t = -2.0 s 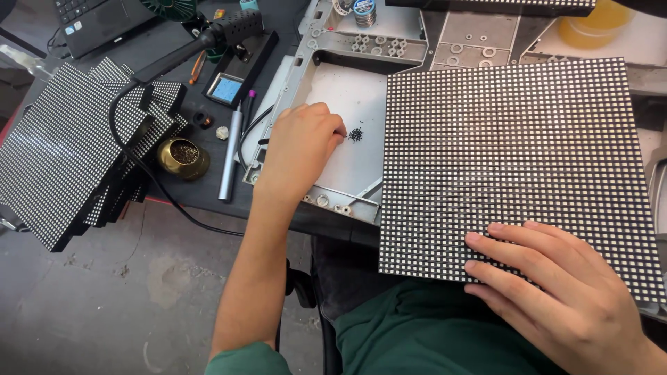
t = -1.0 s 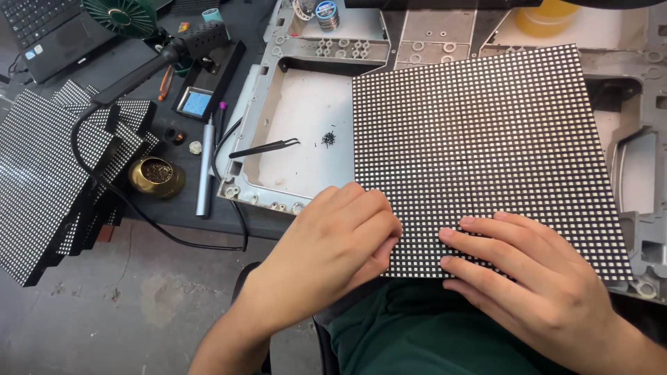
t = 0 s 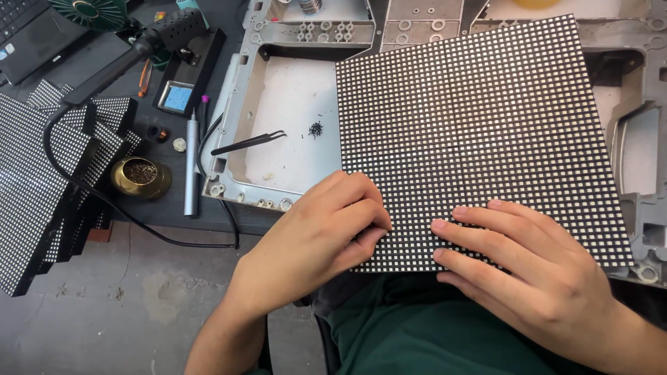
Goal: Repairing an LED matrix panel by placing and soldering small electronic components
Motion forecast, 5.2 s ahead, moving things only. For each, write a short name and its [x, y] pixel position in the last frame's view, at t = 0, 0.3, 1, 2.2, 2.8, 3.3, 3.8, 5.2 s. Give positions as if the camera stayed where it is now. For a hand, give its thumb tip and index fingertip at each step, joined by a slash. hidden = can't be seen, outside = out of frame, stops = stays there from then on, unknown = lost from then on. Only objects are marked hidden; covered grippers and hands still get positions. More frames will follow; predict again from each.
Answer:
left hand: [382, 229]/[382, 229] [384, 228]/[381, 227] [357, 234]/[379, 229] [286, 141]/[293, 136] [292, 132]/[290, 139] [425, 255]/[421, 245] [430, 237]/[421, 234] [424, 239]/[425, 238]
right hand: [441, 274]/[436, 251] [442, 274]/[435, 253] [441, 277]/[436, 253] [439, 285]/[436, 261] [436, 282]/[433, 258] [443, 281]/[440, 257] [444, 280]/[445, 261] [449, 280]/[448, 260]

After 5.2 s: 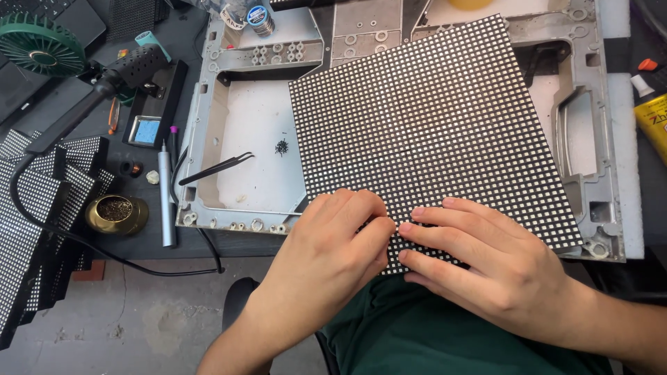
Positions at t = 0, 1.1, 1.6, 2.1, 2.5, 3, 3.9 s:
left hand: [380, 239]/[379, 238] [266, 149]/[268, 151] [262, 145]/[263, 147] [258, 146]/[257, 151] [244, 140]/[251, 131] [240, 124]/[253, 119] [371, 220]/[391, 220]
right hand: [407, 276]/[403, 257] [398, 280]/[391, 257] [398, 279]/[391, 257] [397, 280]/[393, 257] [400, 280]/[393, 257] [401, 282]/[394, 260] [426, 302]/[414, 260]

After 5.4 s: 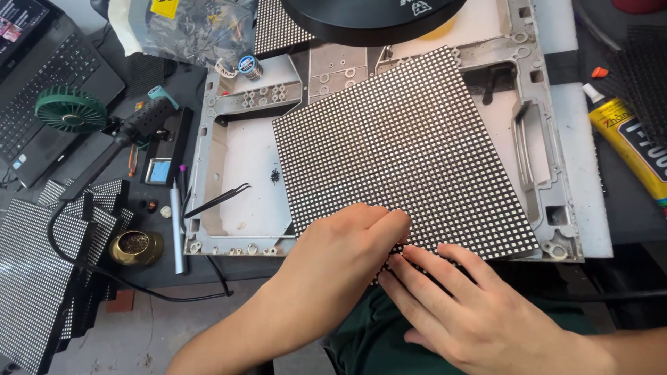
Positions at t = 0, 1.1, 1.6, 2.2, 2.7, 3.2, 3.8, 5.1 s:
left hand: [377, 257]/[377, 254] [218, 195]/[220, 196] [234, 184]/[238, 172] [259, 183]/[262, 171] [261, 187]/[258, 172] stops
right hand: [402, 329]/[385, 275] [399, 337]/[383, 307] unknown

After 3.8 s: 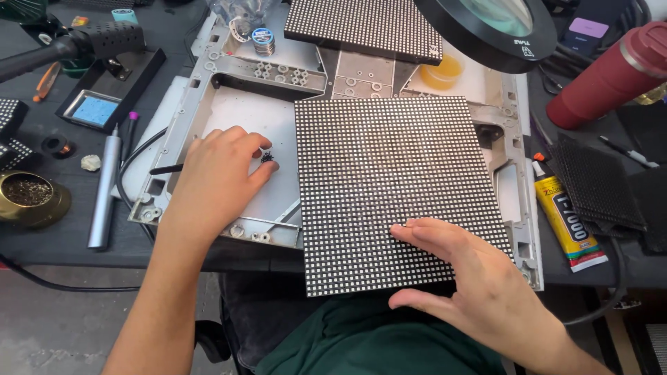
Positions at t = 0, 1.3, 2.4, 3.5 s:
dark red drink bottle: [609, 77] [609, 77] [629, 78] outside
right hand: [392, 307]/[411, 227] [400, 295]/[404, 230] outside outside

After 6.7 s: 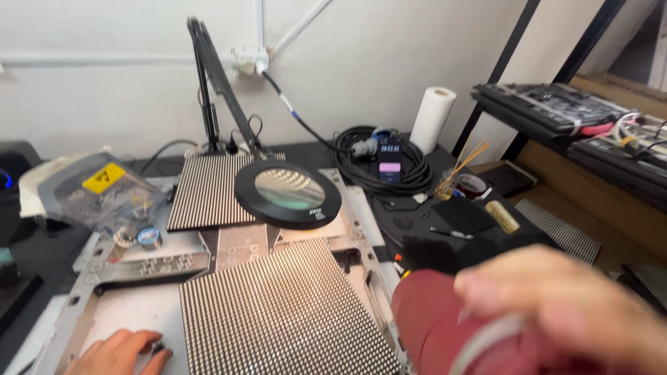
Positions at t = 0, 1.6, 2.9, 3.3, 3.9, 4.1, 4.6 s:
dark red drink bottle: [464, 331] [357, 242] stops
left hand: [168, 353]/[160, 342] [155, 352]/[147, 341] [136, 349]/[138, 348] [141, 338]/[140, 348] [141, 334]/[143, 339] [150, 337]/[138, 344] [133, 327]/[127, 320]

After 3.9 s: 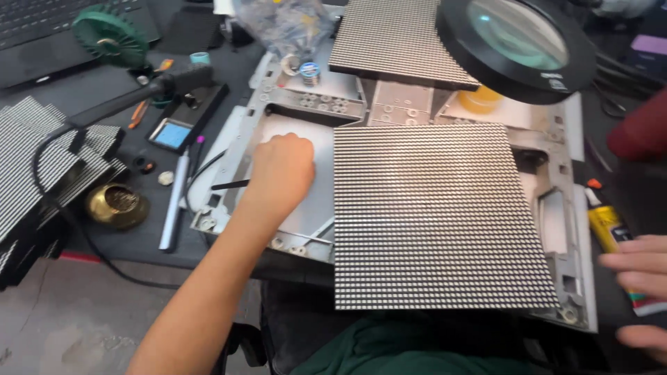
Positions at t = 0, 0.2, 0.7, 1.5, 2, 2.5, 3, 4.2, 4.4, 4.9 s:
left hand: [299, 160]/[299, 164] [305, 165]/[296, 167] [299, 151]/[296, 142] [454, 299]/[464, 291] [470, 295]/[474, 301] [490, 308]/[488, 303] [465, 307]/[472, 292] [294, 175]/[291, 179] [291, 173]/[287, 173] [293, 171]/[288, 172]
right hand: [627, 340]/[626, 277] [575, 341]/[570, 279] [528, 354]/[517, 281] [500, 321]/[510, 282] [505, 317]/[515, 283] [503, 314]/[515, 283] [501, 312]/[511, 283] [480, 304]/[489, 279] stops

